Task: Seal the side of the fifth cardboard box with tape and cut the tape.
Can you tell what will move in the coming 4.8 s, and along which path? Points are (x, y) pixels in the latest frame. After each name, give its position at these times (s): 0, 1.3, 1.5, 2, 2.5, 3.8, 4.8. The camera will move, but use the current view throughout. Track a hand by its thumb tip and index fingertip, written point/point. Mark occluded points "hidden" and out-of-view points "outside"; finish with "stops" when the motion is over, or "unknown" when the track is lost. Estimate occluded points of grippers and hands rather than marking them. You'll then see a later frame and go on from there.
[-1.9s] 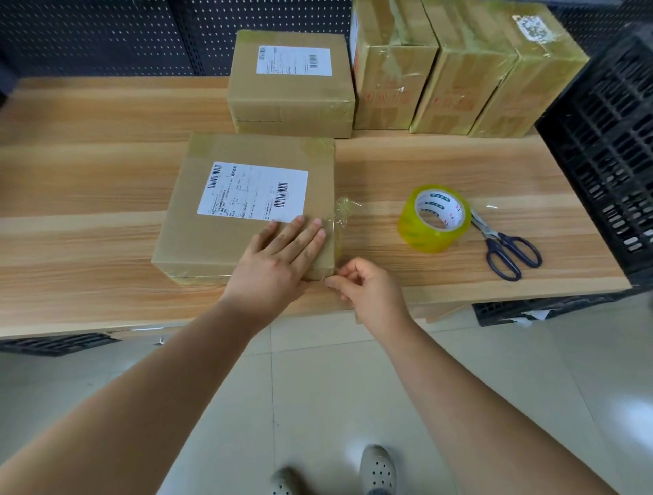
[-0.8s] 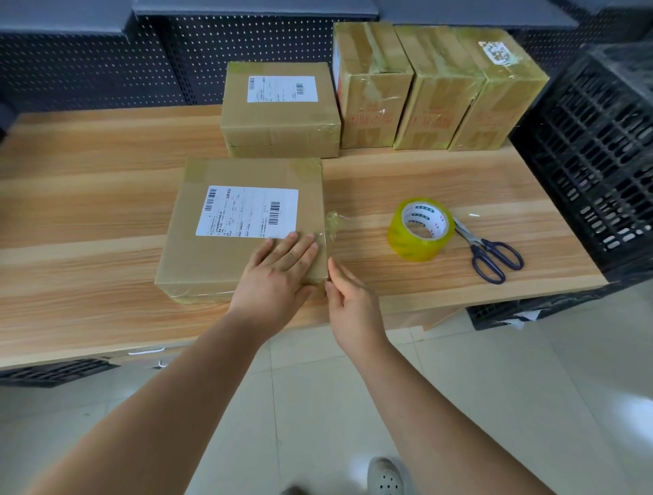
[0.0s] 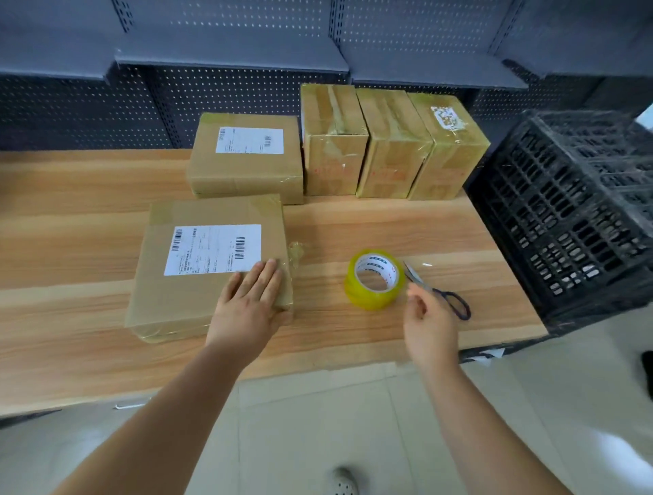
scissors with dark blue handles: (433, 291) (316, 231) (322, 222) (316, 218) (314, 228) (337, 265) (329, 263)
crumpled scrap of tape: (296, 251) (303, 255) (307, 243) (304, 239) (305, 249) (298, 234) (298, 235)
left hand: (286, 308)/(273, 272) (288, 277)/(286, 278) (287, 280)/(286, 279) (298, 267)/(286, 247) (302, 249)/(298, 250) (308, 235)/(297, 241) (306, 232)/(297, 237)
right hand: (413, 303)/(405, 290) (296, 250)/(302, 247) (298, 245)/(313, 236) (300, 248)/(313, 236) (305, 256)/(311, 243) (334, 288)/(358, 268) (321, 283)/(346, 261)

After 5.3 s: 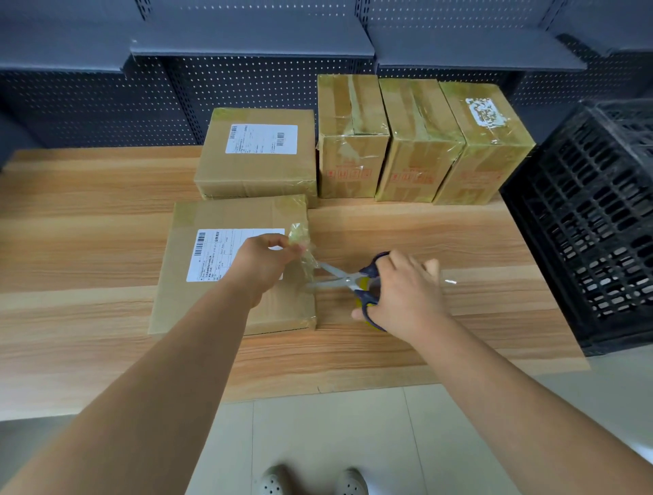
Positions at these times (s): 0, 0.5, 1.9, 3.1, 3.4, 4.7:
scissors with dark blue handles: (356, 282) (474, 310) stops
crumpled scrap of tape: (299, 237) (324, 231) (424, 257) (431, 260) stops
left hand: (305, 238)/(297, 251) (335, 232)/(322, 252) (315, 260)/(312, 254) (298, 270)/(294, 258) (286, 281)/(287, 274) (308, 273)/(297, 278)
right hand: (350, 304)/(375, 273) (460, 328)/(480, 336) (438, 266)/(427, 256) (429, 284)/(438, 255) (424, 259)/(428, 249) (319, 276)/(315, 279)

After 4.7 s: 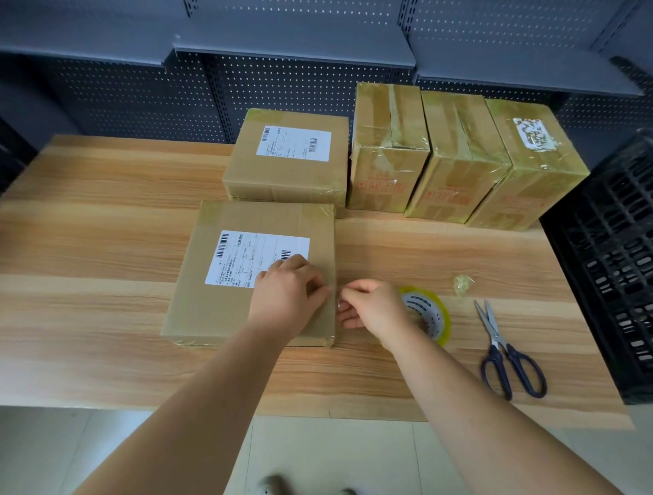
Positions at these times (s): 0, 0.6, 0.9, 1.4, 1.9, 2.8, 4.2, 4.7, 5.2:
left hand: (331, 289)/(319, 292) (321, 296)/(325, 295) (318, 303)/(324, 285) (325, 300)/(323, 279) (336, 305)/(327, 292) (336, 304)/(327, 289) stops
right hand: (341, 292)/(337, 295) (345, 303)/(336, 291) (339, 316)/(329, 308) (372, 328)/(373, 316) (495, 291)/(483, 288) (461, 284)/(464, 282) (440, 297)/(439, 295) (431, 285)/(421, 289) (432, 290)/(428, 280)

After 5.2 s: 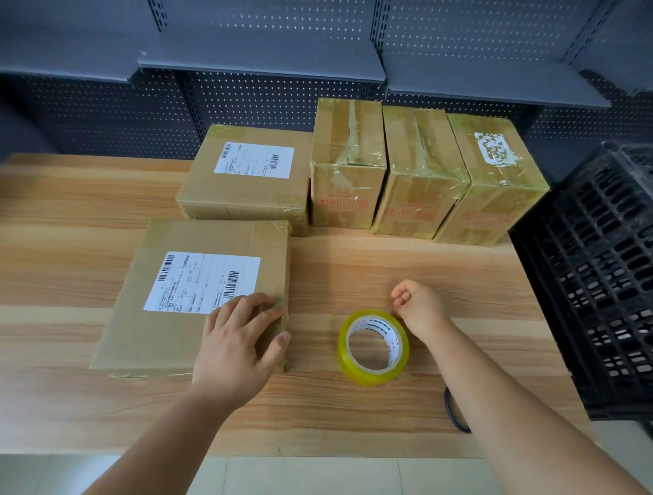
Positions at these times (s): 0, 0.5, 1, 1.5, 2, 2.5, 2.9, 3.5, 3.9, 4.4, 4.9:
cardboard box with white shipping label: (198, 295) (198, 295) (198, 295) (198, 295) (198, 295) (198, 295) (198, 295) (198, 295) (198, 295) (205, 341) (211, 364)
roll of yellowish packing tape: (372, 347) (372, 347) (372, 347) (372, 347) (372, 347) (370, 351) (370, 366) (323, 451) outside outside outside
left hand: (283, 332)/(283, 314) (283, 332)/(282, 313) (254, 326)/(267, 311) (257, 348)/(271, 314) (279, 360)/(267, 303) (369, 390)/(384, 338) (392, 397)/(388, 370) (334, 451)/(318, 453) outside/(260, 487) outside outside
right hand: (396, 311)/(390, 301) (406, 320)/(392, 322) (344, 316)/(344, 318) (284, 371)/(282, 354) (268, 386)/(272, 352) (428, 411)/(433, 390) (413, 381)/(408, 369) (353, 435)/(347, 444) (260, 416)/(255, 424) (254, 470)/(254, 486) outside

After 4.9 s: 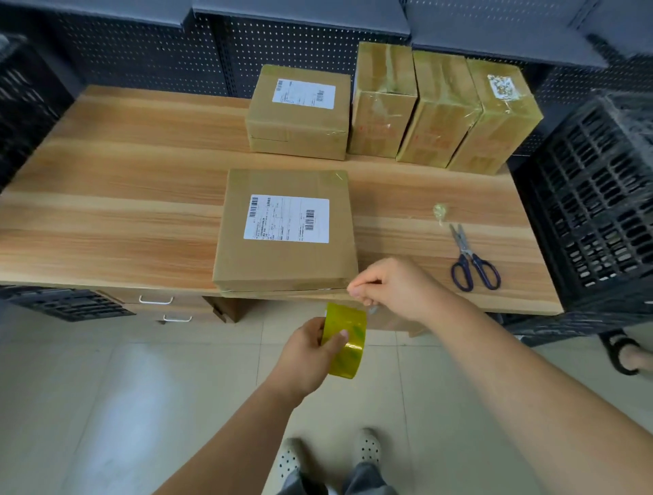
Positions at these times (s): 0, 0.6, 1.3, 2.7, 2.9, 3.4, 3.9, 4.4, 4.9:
roll of yellowish packing tape: (344, 340) (361, 336) (365, 330) (364, 331) (367, 331) (362, 337) (364, 339) (353, 331) (351, 343)
scissors with dark blue handles: (467, 255) (467, 255) (467, 255) (467, 257) (466, 258) (464, 259) (347, 235) (330, 226) (334, 229)
left hand: (345, 329)/(344, 325) (363, 326)/(361, 324) (366, 314)/(364, 317) (363, 314)/(354, 306) (366, 315)/(358, 306) (363, 325)/(352, 305) (364, 327)/(354, 307) (355, 314)/(345, 299) (351, 322)/(345, 313)
right hand: (352, 291)/(347, 294) (359, 262)/(358, 263) (350, 249)/(357, 250) (470, 258)/(475, 265) (464, 268)/(484, 275) (451, 280)/(465, 285) (340, 271)/(365, 231) (319, 267)/(348, 225) (324, 271)/(351, 229)

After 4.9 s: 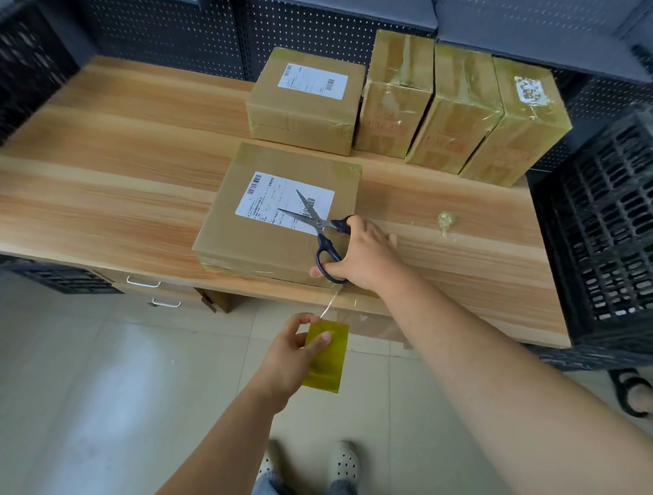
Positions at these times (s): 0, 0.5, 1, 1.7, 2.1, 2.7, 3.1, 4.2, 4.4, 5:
cardboard box with white shipping label: (280, 214) (280, 214) (280, 214) (280, 214) (280, 214) (280, 214) (331, 230) (350, 233) (350, 233) (315, 225)
roll of yellowish packing tape: (324, 355) (330, 361) (325, 365) (321, 373) (317, 377) (306, 366) (313, 346) (472, 273) (461, 274) (471, 267)
scissors with dark blue handles: (323, 228) (432, 347) (391, 338) (373, 343) (373, 341) (379, 346) (379, 349) (396, 369) (400, 371) (393, 339)
left hand: (328, 332)/(323, 321) (327, 323)/(327, 328) (324, 331)/(324, 329) (317, 325)/(320, 333) (318, 326)/(318, 336) (314, 323)/(316, 329) (321, 310)/(325, 314) (476, 292)/(510, 266) (457, 291)/(486, 275) (393, 255)/(378, 210)
right hand: (304, 272)/(342, 230) (433, 374)/(435, 361) (392, 361)/(394, 348) (374, 364)/(381, 355) (375, 367)/(387, 354) (381, 396)/(392, 352) (381, 397)/(401, 358) (389, 390)/(407, 377) (390, 388)/(404, 375) (381, 375)/(406, 356)

